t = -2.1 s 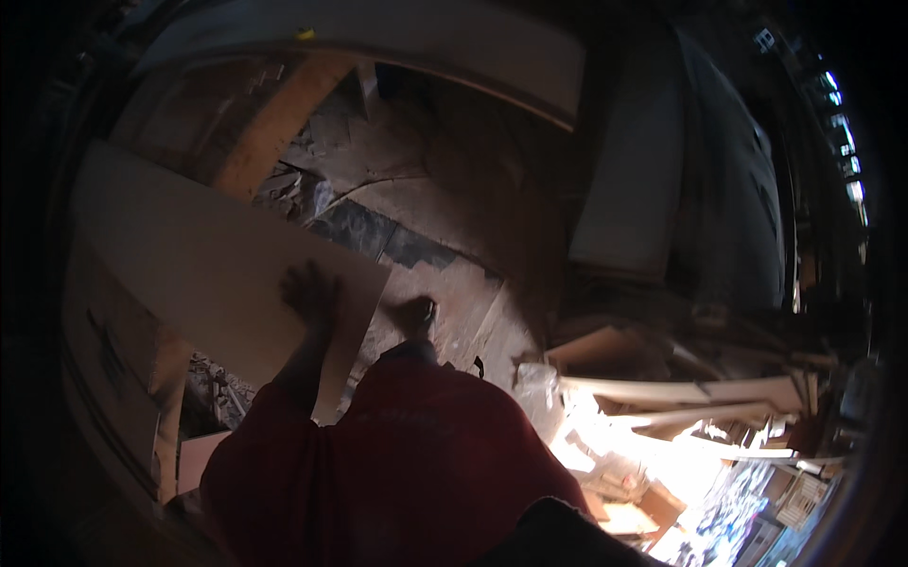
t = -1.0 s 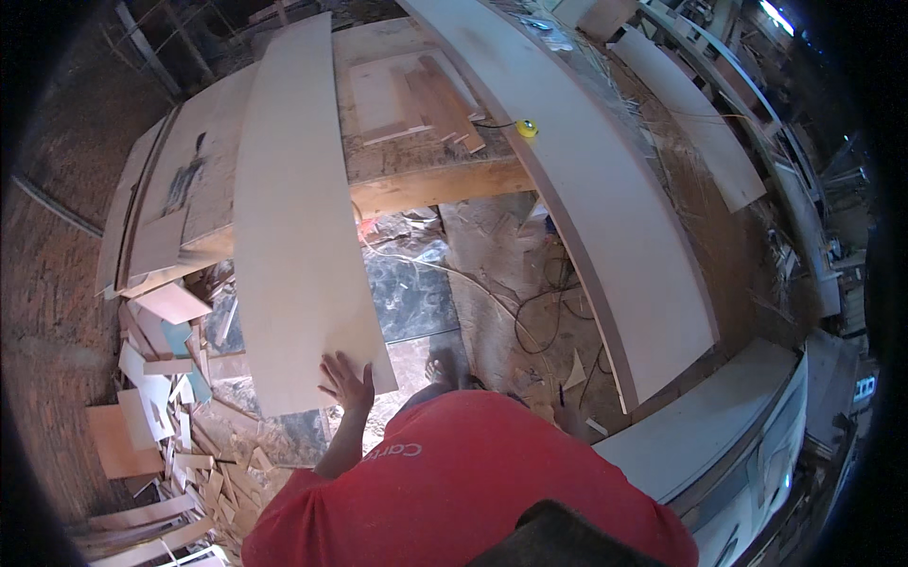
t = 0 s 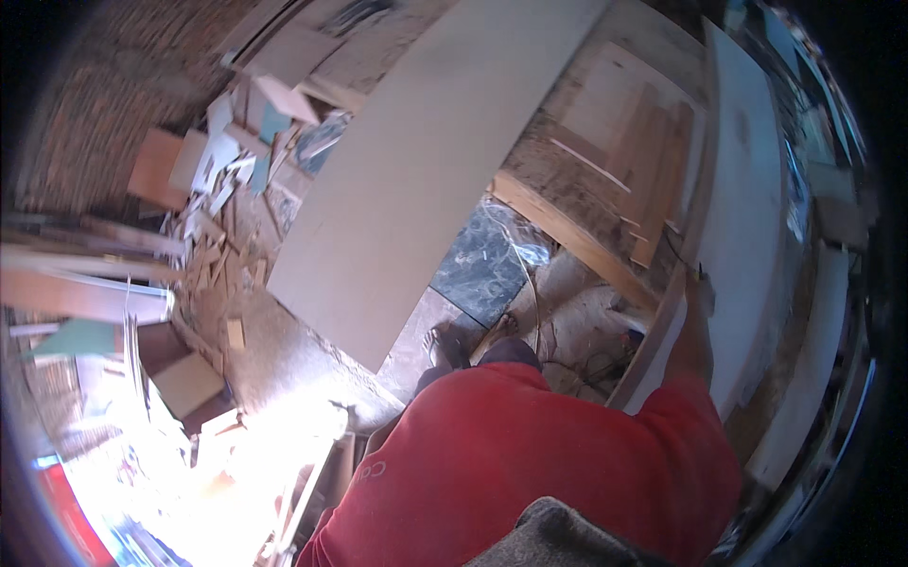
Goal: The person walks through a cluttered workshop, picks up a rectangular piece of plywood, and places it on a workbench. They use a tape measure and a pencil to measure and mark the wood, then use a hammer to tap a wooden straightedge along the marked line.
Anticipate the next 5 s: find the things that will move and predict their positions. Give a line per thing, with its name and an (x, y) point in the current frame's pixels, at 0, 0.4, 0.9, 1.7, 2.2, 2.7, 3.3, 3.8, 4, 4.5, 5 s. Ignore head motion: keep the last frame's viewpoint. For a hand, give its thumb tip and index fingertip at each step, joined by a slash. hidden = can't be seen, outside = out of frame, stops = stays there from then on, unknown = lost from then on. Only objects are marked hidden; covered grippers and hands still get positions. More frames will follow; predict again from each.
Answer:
yellow tape measure: (627, 302) (546, 319) (422, 339) (267, 244) (202, 258) (200, 192) (237, 97) (268, 64) (271, 59) (286, 85) (301, 94)
blue marking pen: (701, 271) (688, 266) (451, 349) hidden hidden (212, 182) (249, 91) (289, 58) (295, 52) (367, 33) (366, 36)
left hand: (369, 401)/(368, 408) (401, 412)/(406, 422) (338, 412)/(339, 414) (327, 402)/(331, 399) (200, 284)/(204, 281) (206, 190)/(217, 195) (237, 97)/(247, 101) (275, 74)/(286, 69) (282, 65)/(289, 61) (291, 94)/(286, 109) (313, 108)/(314, 122)
right hand: (690, 268)/(703, 277) (673, 263)/(688, 268) (439, 304)/(442, 307) (268, 236)/(277, 229) (206, 263)/(208, 249) (204, 200)/(215, 188) (234, 108)/(250, 97) (276, 62)/(283, 66) (280, 60)/(285, 65) (351, 47)/(359, 48) (355, 48)/(364, 48)

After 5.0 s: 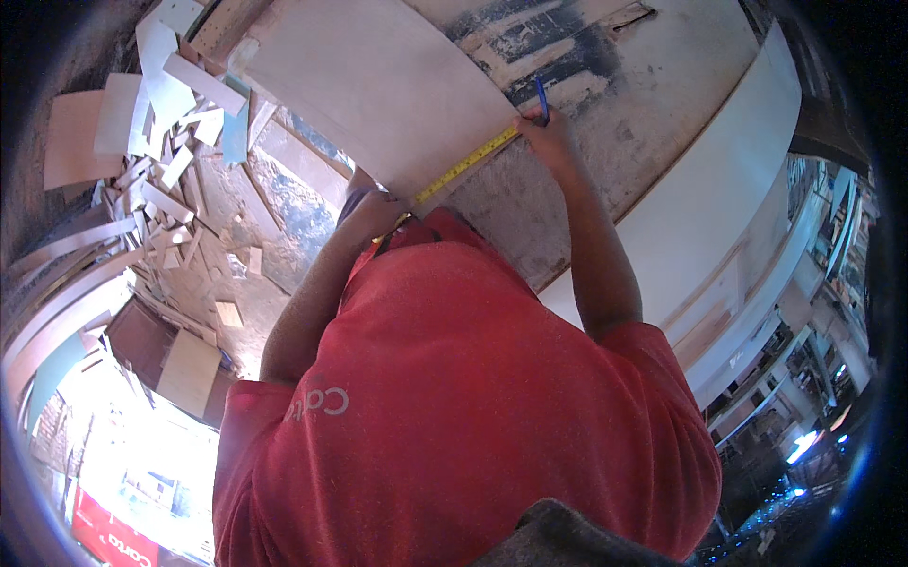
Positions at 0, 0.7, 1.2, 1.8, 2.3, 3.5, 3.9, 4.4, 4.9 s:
yellow tape measure: (407, 210) (397, 205) (389, 199) (386, 200) (385, 200) (334, 211) (328, 219) (570, 300) (597, 304)
blue marking pen: (542, 101) (537, 129) (580, 131) (519, 134) (520, 133) (437, 219) (518, 270) (575, 308) (617, 296)
left hand: (407, 201)/(400, 211) (395, 194)/(375, 200) (382, 193)/(371, 201) (379, 199)/(369, 209) (384, 199)/(371, 209) (367, 186)/(363, 192) (370, 157)/(390, 182) (360, 169)/(354, 170) (324, 192)/(311, 176)
right hand: (515, 121)/(526, 123) (509, 144)/(518, 146) (549, 115)/(540, 128) (491, 152)/(495, 148) (491, 151)/(494, 148) (406, 202)/(409, 191) (325, 233)/(345, 202) (564, 290)/(585, 291) (608, 298)/(628, 292)

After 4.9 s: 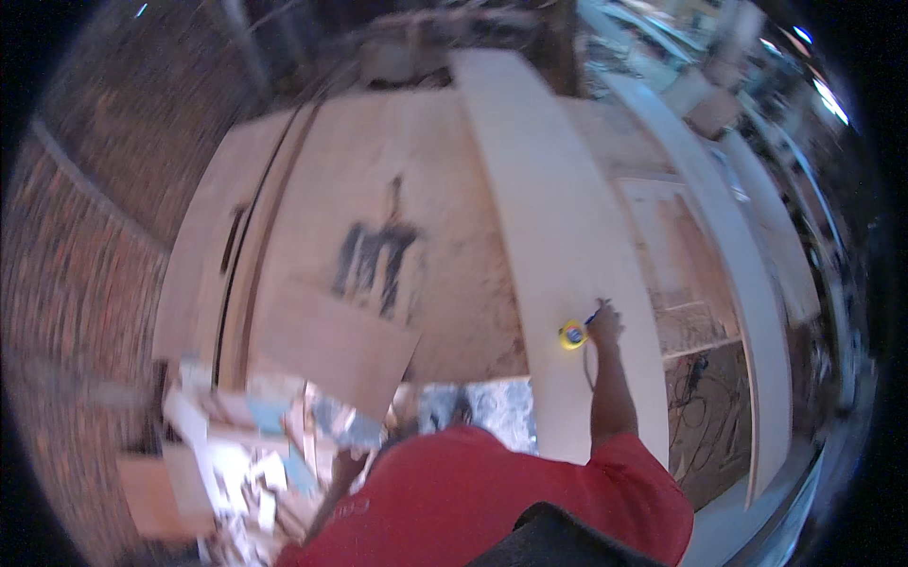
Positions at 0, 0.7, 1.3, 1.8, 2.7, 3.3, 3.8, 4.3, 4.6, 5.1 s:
blue marking pen: (597, 313) (592, 287) stops
small rectangular plywood piece: (338, 347) (321, 349) (326, 333) (321, 311) (330, 310) stops
long pale plywood board: (565, 234) (565, 234) (565, 234) (565, 234) (565, 234) (565, 234) (597, 314) (591, 304) (615, 304) (662, 303)
left hand: (369, 453)/(355, 451) (289, 371)/(277, 360) (294, 324)/(287, 313) (282, 334)/(272, 319) (360, 386)/(361, 372) (459, 414)/(461, 402) (481, 419)/(478, 408) (558, 407)/(557, 410) (598, 405)/(601, 407) (550, 388)/(553, 377)
right hand: (595, 323)/(599, 302) (408, 409)/(412, 408) (402, 389)/(406, 384) (417, 334)/(420, 332) (469, 432)/(496, 423) (571, 489)/(592, 468) (589, 490)/(603, 467) (567, 499)/(580, 476) (614, 499)/(623, 479) (700, 449)/(705, 435)

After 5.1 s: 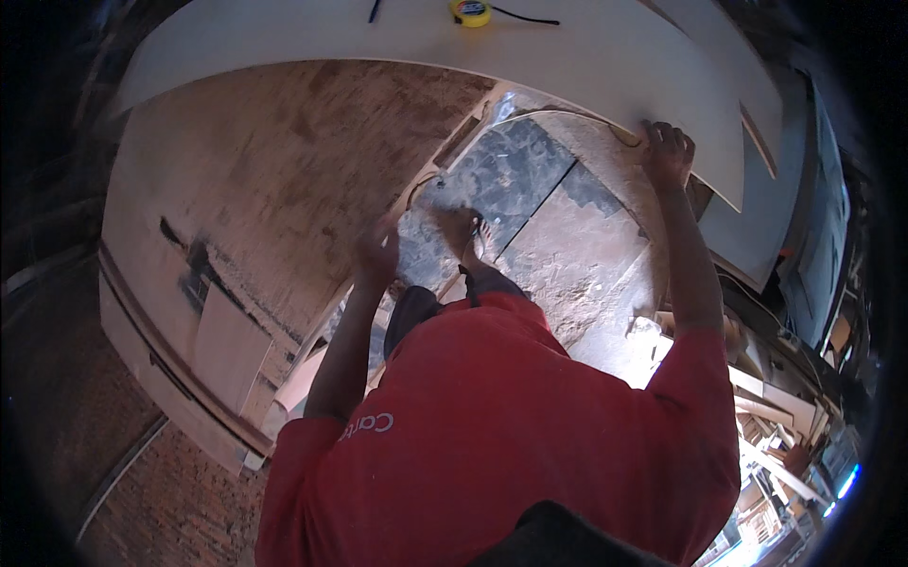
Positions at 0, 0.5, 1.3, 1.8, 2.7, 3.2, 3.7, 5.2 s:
black power cord: (417, 190) (442, 194) (476, 199) (520, 219) (466, 211) (472, 212) (461, 204) hidden
left hand: (399, 226)/(393, 212) (377, 265)/(340, 240) (374, 267)/(348, 233) (368, 266)/(347, 228) (401, 319)/(383, 306) (435, 367)/(423, 369) (412, 351)/(401, 354) (261, 379)/(232, 374)
right hand: (658, 149)/(649, 129) (534, 203)/(531, 186) (527, 233)/(530, 238) (635, 267)/(633, 270) (480, 168)/(479, 168) (478, 163)/(474, 162) (464, 163)/(464, 165) (300, 319)/(285, 292)

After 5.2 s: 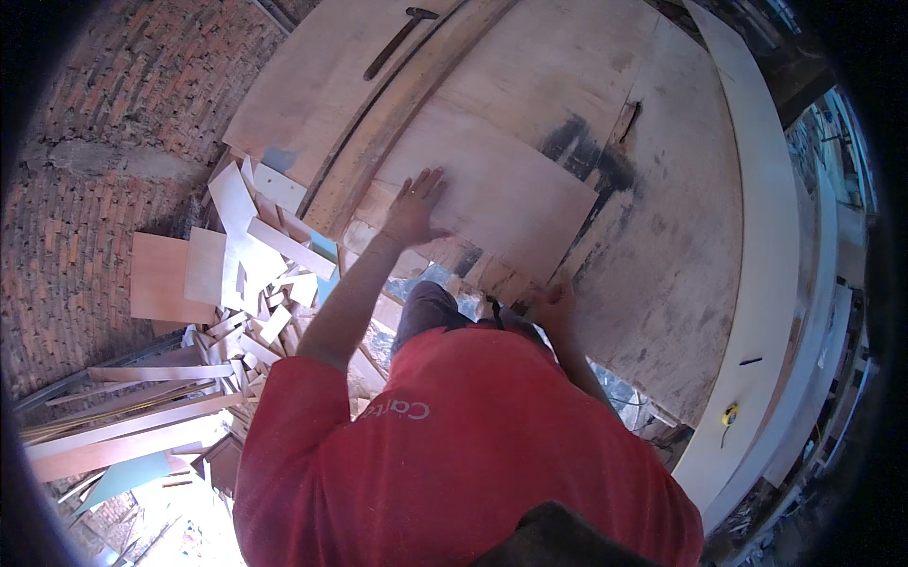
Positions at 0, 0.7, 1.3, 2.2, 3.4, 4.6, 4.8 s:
small rectangular plywood piece: (490, 187) (502, 160) (525, 132) (539, 114) (551, 117) (552, 113) (542, 111)
left hand: (446, 234)/(444, 183) (450, 204)/(460, 158) (468, 171)/(477, 127) (484, 147)/(494, 105) (478, 128)/(492, 93) (481, 136)/(495, 92) (478, 138)/(491, 96)
right hand: (536, 294)/(561, 272) (553, 264)/(576, 246) (569, 227)/(593, 212) (583, 205)/(607, 190) (629, 376)/(621, 382) (553, 419)/(554, 426) (540, 391)/(544, 398)

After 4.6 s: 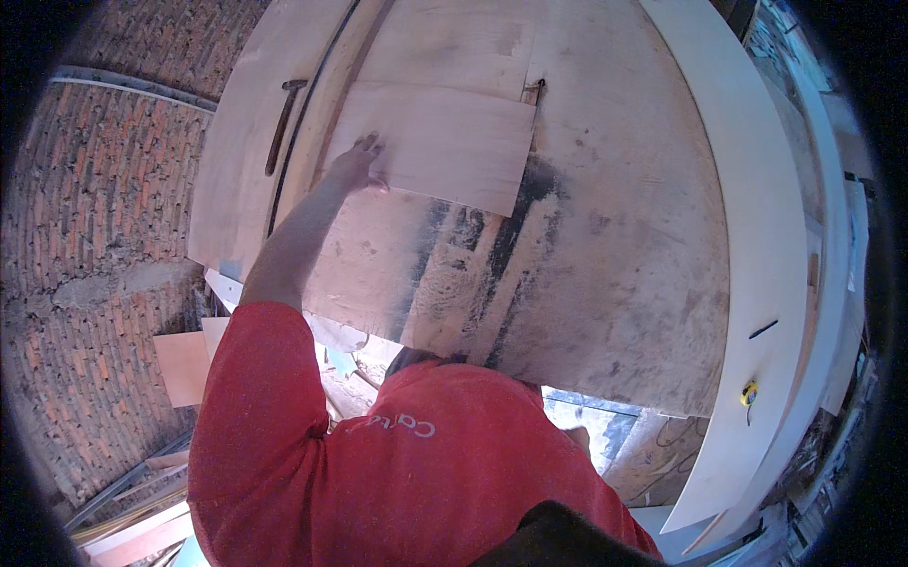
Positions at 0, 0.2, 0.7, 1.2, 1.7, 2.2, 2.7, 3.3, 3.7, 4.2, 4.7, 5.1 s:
small rectangular plywood piece: (433, 146) (426, 149) (425, 149) (426, 147) (432, 147) (425, 162) (404, 254) (401, 279) (404, 276) (400, 277) (443, 315) (630, 371)
left hand: (382, 195)/(380, 143) (380, 198)/(379, 148) (392, 196)/(390, 151) (392, 197)/(389, 152) (392, 198)/(387, 148) (379, 206)/(381, 170) (364, 302)/(360, 258) (364, 329)/(356, 293) (369, 332)/(352, 285) (371, 333)/(350, 288) (371, 350)/(366, 320) (468, 394)/(469, 385)
right hand: (557, 432)/(562, 438) (528, 415)/(535, 420) (432, 315)/(440, 317) (401, 134)/(405, 106) (398, 133)/(412, 93) (390, 155)/(404, 113) (373, 235)/(384, 201) (470, 359)/(492, 352) (449, 361)/(465, 354) (453, 349)/(455, 346) (503, 385)/(498, 371) (600, 449)/(601, 435)

